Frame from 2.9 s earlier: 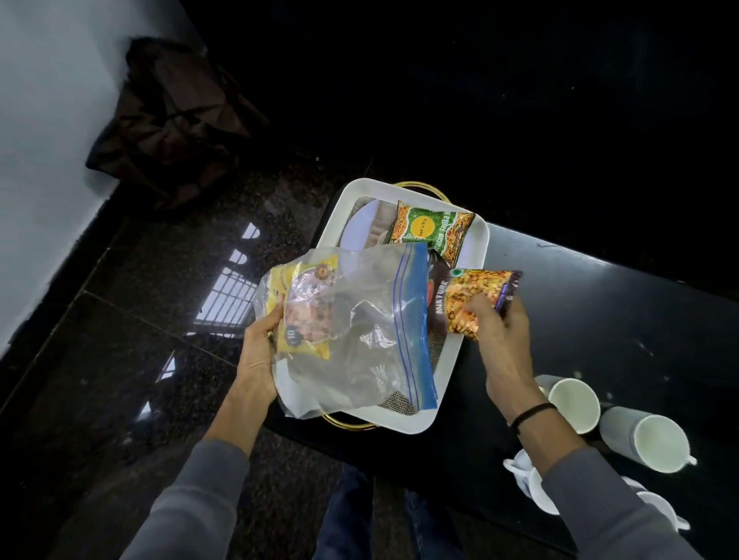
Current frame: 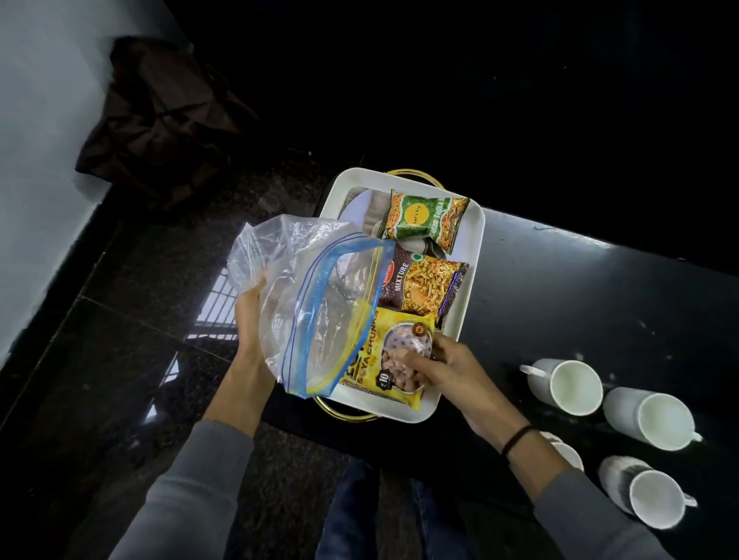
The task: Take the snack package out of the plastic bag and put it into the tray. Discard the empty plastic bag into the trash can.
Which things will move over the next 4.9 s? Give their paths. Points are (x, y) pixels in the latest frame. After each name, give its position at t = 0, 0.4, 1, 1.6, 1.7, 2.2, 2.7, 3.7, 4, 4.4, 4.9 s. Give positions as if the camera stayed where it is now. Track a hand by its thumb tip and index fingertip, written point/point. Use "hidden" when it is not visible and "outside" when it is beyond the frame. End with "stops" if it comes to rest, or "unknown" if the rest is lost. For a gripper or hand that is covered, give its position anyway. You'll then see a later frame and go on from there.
clear plastic bag with blue zip: hidden (313, 309) (407, 301) (717, 390) outside outside outside hidden hidden outside outside
right hand: (401, 355)/(401, 342) (428, 348)/(434, 347) (659, 254)/(552, 230) outside outside outside outside unknown

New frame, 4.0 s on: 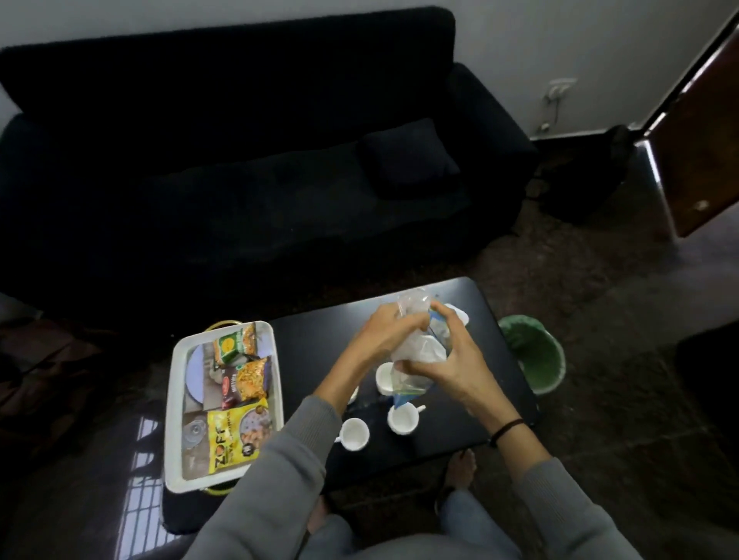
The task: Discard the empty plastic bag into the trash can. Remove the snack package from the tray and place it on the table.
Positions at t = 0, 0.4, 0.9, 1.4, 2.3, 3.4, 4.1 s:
clear plastic bag with blue zip: (419, 344) (544, 333) (554, 346) (537, 344) (533, 334) hidden hidden
yellow Zoff soya chunks packet: (239, 435) (239, 435) (239, 435) (239, 435) (239, 435) (241, 432) (225, 428)
left hand: (425, 323)/(426, 329) (533, 333)/(530, 312) (543, 347)/(544, 340) (532, 344)/(535, 342) (485, 342)/(494, 338) (230, 431)/(194, 432) (220, 430)/(215, 424)
right hand: (399, 365)/(425, 301) (536, 345)/(539, 326) (558, 356)/(553, 345) (536, 347)/(544, 351) (495, 337)/(494, 336) (254, 413)/(251, 409) (234, 428)/(236, 400)

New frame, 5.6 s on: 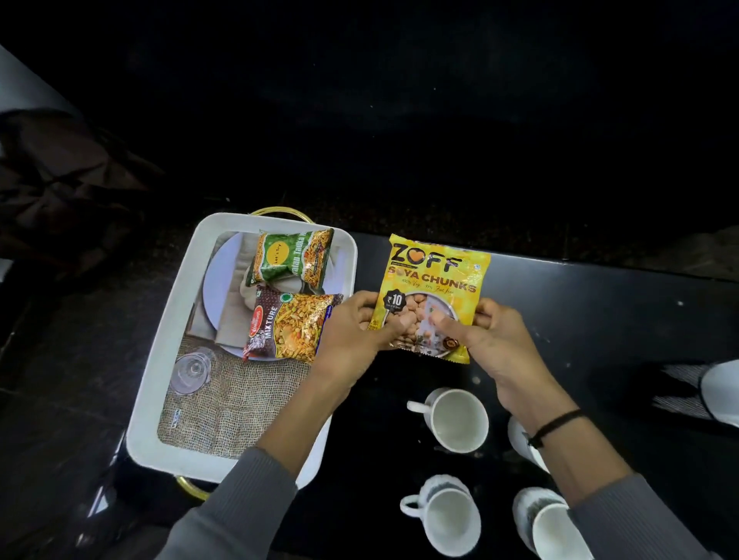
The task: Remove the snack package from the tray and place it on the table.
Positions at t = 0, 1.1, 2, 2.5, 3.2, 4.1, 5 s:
yellow Zoff soya chunks packet: (430, 298) (413, 289) stops
brown Haldiram's mixture packet: (291, 327) (291, 327) (265, 356) (306, 354) (443, 337) (486, 311) (501, 311)
left hand: (415, 319)/(396, 304) (348, 336)/(357, 317) (274, 361)/(247, 335) (245, 319)/(267, 298) (436, 340)/(413, 298) (461, 321)/(454, 282) (417, 319)/(405, 275)
right hand: (429, 313)/(443, 304) (384, 326)/(378, 309) (282, 358)/(291, 356) (290, 352)/(312, 319) (445, 327)/(448, 305) (480, 316)/(484, 287) (425, 321)/(421, 297)

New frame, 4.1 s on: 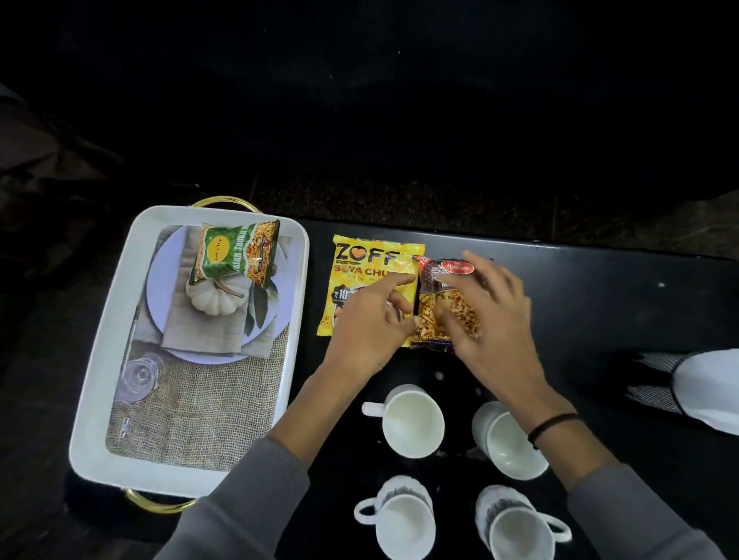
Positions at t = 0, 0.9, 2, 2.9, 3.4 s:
brown Haldiram's mixture packet: (447, 304) (462, 303) stops
green Let's Try snack packet: (234, 253) (234, 253) (216, 285) (425, 278) (559, 312)
left hand: (418, 316)/(412, 273) (366, 317)/(355, 268) (211, 290)/(200, 270) (423, 293)/(428, 285) (551, 324)/(539, 300)
right hand: (439, 310)/(443, 278) (377, 318)/(373, 292) (217, 307)/(231, 278) (453, 285)/(434, 289) (569, 315)/(562, 319)

